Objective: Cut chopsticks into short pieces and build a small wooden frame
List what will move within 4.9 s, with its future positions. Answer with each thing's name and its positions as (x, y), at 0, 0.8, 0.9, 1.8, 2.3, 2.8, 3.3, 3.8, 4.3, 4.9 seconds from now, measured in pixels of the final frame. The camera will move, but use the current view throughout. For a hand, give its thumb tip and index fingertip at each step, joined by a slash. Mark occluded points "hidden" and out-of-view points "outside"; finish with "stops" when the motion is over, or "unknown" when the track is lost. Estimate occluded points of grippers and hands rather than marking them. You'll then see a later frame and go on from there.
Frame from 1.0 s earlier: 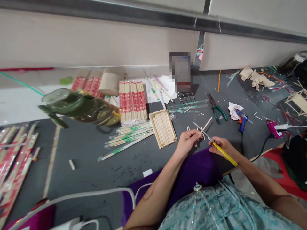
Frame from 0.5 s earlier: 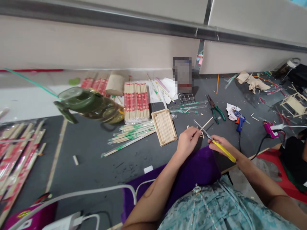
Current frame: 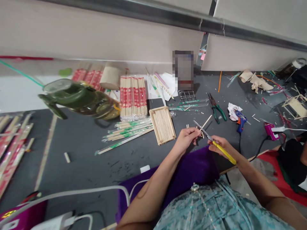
scissors with yellow and red handles: (213, 142) (215, 142) (215, 143) (218, 138) (221, 130) (225, 133) stops
bare wooden chopstick: (205, 125) (206, 125) (207, 126) (197, 117) (200, 118) (203, 126) (200, 127) (209, 123) (205, 126) (201, 127)
left hand: (202, 132)/(200, 136) (201, 131)/(200, 137) (204, 132)/(201, 137) (195, 124)/(194, 129) (197, 125)/(196, 130) (199, 127)/(201, 128) (197, 127)/(197, 130) (196, 129)/(196, 132) (197, 130)/(200, 129) (198, 129)/(199, 129)
right hand: (207, 149)/(210, 145) (209, 147)/(209, 145) (209, 148)/(210, 145) (215, 145)/(216, 135) (223, 136)/(224, 127) (205, 126)/(204, 126) (203, 128)/(201, 127) (211, 123)/(209, 124) (207, 125)/(205, 125) (202, 126)/(201, 129)

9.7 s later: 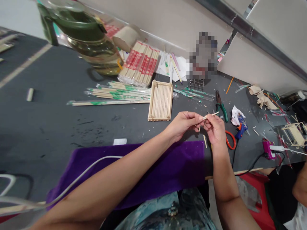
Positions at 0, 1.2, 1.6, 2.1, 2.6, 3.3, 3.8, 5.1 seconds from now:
scissors with yellow and red handles: (226, 136) (226, 136) (226, 136) (226, 136) (226, 136) (222, 138) (222, 151) (214, 148)
bare wooden chopstick: (210, 116) (210, 114) (211, 115) (211, 115) (204, 104) (207, 107) (211, 110) (214, 120)
left hand: (206, 119)/(203, 122) (206, 118)/(203, 121) (205, 115)/(204, 122) (206, 119)/(205, 120) (199, 110)/(196, 113) (202, 113)/(199, 115) (205, 115)/(203, 118) (205, 124)/(205, 126)
right hand: (207, 114)/(207, 119) (207, 114)/(205, 118) (207, 115)/(207, 119) (205, 115)/(205, 119) (218, 124)/(218, 121) (223, 140)/(227, 129) (216, 151)/(217, 138) (208, 148)/(208, 139)

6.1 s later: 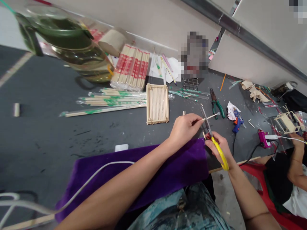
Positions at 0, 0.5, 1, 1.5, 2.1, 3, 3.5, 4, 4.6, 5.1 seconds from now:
scissors with yellow and red handles: (213, 139) (213, 138) (213, 135) (214, 138) (213, 135) (214, 136) (212, 133) (214, 139) (218, 129) (220, 131)
bare wooden chopstick: (210, 117) (209, 117) (208, 115) (210, 117) (208, 115) (210, 115) (207, 114) (203, 107) (204, 108) (197, 113)
left hand: (201, 120)/(203, 124) (202, 119)/(201, 127) (202, 119)/(200, 127) (203, 119)/(202, 126) (201, 119)/(201, 125) (204, 118)/(202, 125) (201, 116)/(199, 124) (195, 110)/(195, 117) (198, 110)/(197, 118) (194, 114)/(195, 117)
right hand: (204, 142)/(206, 138) (206, 142)/(207, 136) (204, 141)/(206, 137) (206, 141)/(207, 137) (206, 139)/(206, 136) (207, 140)/(207, 136) (203, 140)/(205, 136) (209, 143)/(209, 132) (218, 123)/(217, 115) (201, 114)/(197, 115)

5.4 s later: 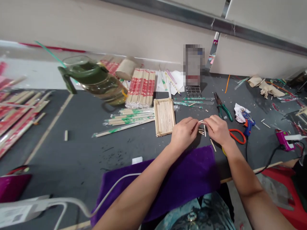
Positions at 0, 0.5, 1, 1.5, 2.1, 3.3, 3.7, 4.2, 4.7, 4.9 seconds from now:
bare wooden chopstick: (202, 121) (201, 122) (207, 122) (207, 121) (205, 124) (204, 126) (206, 124) (199, 114) (195, 110) (194, 110)
left hand: (200, 123)/(198, 127) (198, 123)/(196, 130) (197, 126)/(194, 132) (197, 125)/(200, 124) (203, 126)/(202, 126) (198, 122)/(197, 128) (204, 124)/(201, 128) (198, 118)/(194, 117) (195, 115)/(194, 115) (195, 115)/(193, 115)
right hand: (204, 122)/(203, 125) (204, 123)/(203, 128) (208, 119)/(206, 120) (207, 121)/(205, 120) (202, 124)/(204, 123) (204, 124)/(203, 128) (206, 122)/(207, 122) (230, 139)/(229, 134) (230, 142)/(231, 131) (226, 137)/(225, 134)

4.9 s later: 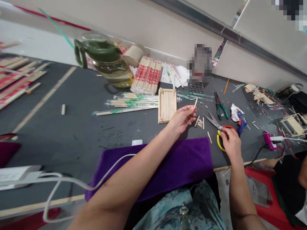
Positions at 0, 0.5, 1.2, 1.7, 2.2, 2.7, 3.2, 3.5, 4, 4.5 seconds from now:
bare wooden chopstick: (196, 103) (194, 103) (201, 108) (204, 113) (208, 111) stops
left hand: (196, 108)/(194, 108) (194, 108)/(194, 106) (200, 112)/(199, 112) (205, 113)/(203, 113) (205, 113)/(204, 111) (205, 112)/(203, 111) (206, 113)/(206, 112) (207, 113)/(206, 113) (205, 111)/(205, 113) (207, 114)/(204, 116)
right hand: (221, 132)/(220, 130) (199, 119)/(198, 121) (200, 114)/(203, 109) (205, 112)/(205, 112) (207, 110)/(209, 110) (207, 111)/(207, 111) (209, 111)/(209, 114) (207, 111)/(207, 114) (207, 111)/(207, 114) (205, 112)/(204, 115)

